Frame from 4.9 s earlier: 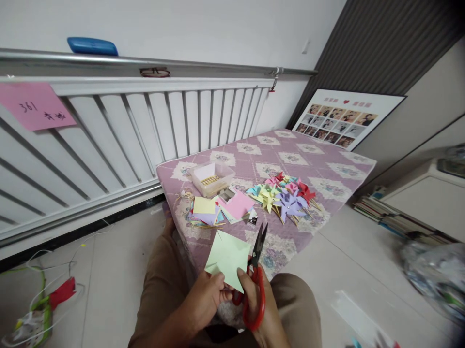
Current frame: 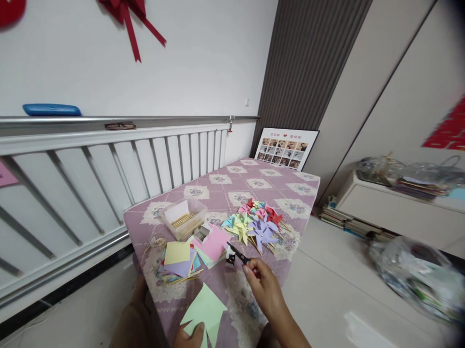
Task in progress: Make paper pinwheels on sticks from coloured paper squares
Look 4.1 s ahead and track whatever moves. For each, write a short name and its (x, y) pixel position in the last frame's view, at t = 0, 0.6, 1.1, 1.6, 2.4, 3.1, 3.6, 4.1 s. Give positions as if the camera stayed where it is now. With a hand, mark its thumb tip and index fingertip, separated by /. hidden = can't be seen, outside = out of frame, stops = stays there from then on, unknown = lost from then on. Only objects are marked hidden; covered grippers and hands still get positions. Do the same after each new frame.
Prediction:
light green paper square: hidden (205, 312) (204, 312) (186, 292) (164, 295) (130, 302) (122, 304) (121, 311)

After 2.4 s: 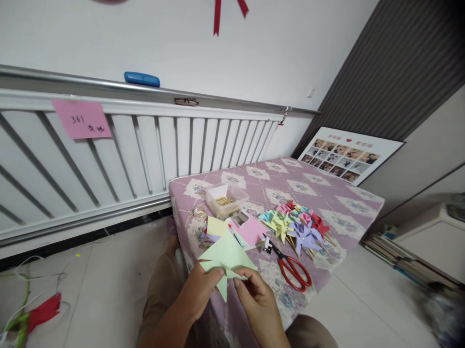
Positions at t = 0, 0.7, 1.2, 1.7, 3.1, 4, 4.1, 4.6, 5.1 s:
light green paper square: (227, 260) (201, 255) (192, 254) (192, 259) (218, 305) (245, 313) (243, 312) (237, 316) (235, 318)
left hand: (226, 268)/(228, 259) (201, 258)/(203, 254) (191, 254)/(194, 248) (192, 263)/(195, 258) (211, 306)/(211, 301) (224, 305)/(223, 298) (235, 321)/(235, 315) (238, 319)/(239, 317) unknown
right hand: (234, 279)/(234, 274) (207, 266)/(207, 276) (204, 270)/(205, 262) (199, 270)/(200, 278) (223, 312)/(219, 298) (246, 315)/(242, 304) (245, 314)/(240, 304) (239, 318)/(235, 306) (246, 343)/(245, 328)

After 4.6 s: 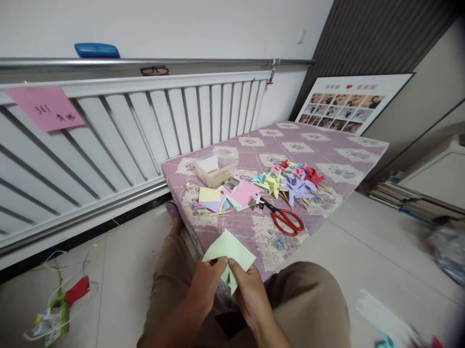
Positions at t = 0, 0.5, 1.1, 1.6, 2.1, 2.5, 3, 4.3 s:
light green paper square: (228, 257) (226, 258) (223, 259) (224, 260) (226, 261) (225, 262) (230, 276) (234, 274)
right hand: (229, 257)/(227, 250) (237, 275)/(236, 265) (231, 271)/(233, 280) (233, 268)/(237, 279) (234, 268)/(237, 279) (237, 268)/(242, 276) (228, 276)/(225, 267) (229, 273)/(228, 267)

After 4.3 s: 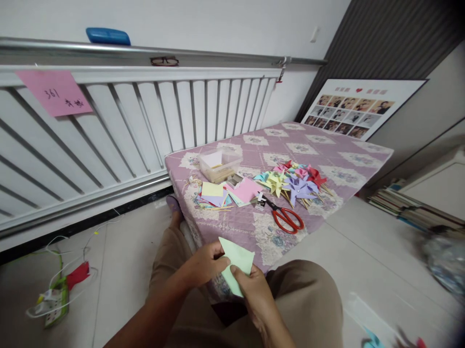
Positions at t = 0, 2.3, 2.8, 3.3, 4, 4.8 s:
light green paper square: (235, 264) (227, 252) (229, 253) (230, 254) (225, 255) (229, 269)
left hand: (227, 262)/(234, 261) (226, 249)/(224, 251) (230, 252)/(230, 259) (228, 255)/(226, 266) (222, 253)/(222, 259) (222, 266)/(225, 271)
right hand: (230, 263)/(229, 258) (232, 266)/(231, 271) (236, 260)/(238, 271) (237, 261)/(238, 273) (256, 261)/(255, 256) (241, 272)/(243, 281)

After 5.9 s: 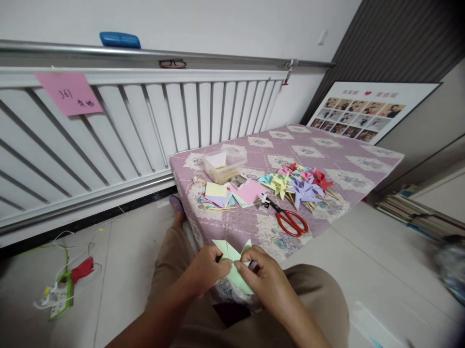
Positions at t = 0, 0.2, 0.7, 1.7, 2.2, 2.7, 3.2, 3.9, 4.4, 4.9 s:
light green paper square: (233, 264) (233, 263) (235, 261) (238, 256) (240, 230) (241, 213) stops
right hand: (239, 260)/(244, 269) (239, 260)/(245, 263) (239, 257)/(248, 228) (244, 251)/(247, 230) (267, 235)/(265, 240) (274, 207)/(270, 209) (260, 204)/(262, 203) (260, 202)/(262, 202) (274, 202)/(272, 207) (262, 203)/(264, 201)

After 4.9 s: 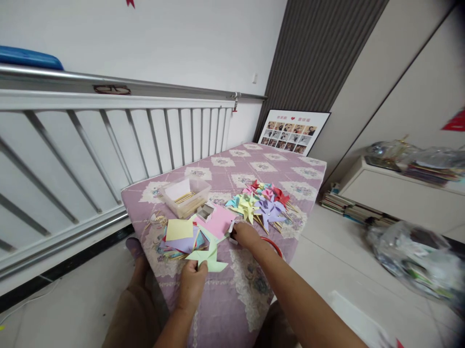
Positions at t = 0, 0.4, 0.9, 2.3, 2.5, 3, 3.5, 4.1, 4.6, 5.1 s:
right hand: (231, 233)/(232, 229) (230, 235)/(231, 232) (234, 231)/(234, 233) (232, 255)/(229, 259) (233, 255)/(230, 259) (230, 255)/(229, 260) (218, 262)/(216, 266) (218, 262)/(219, 267) stops

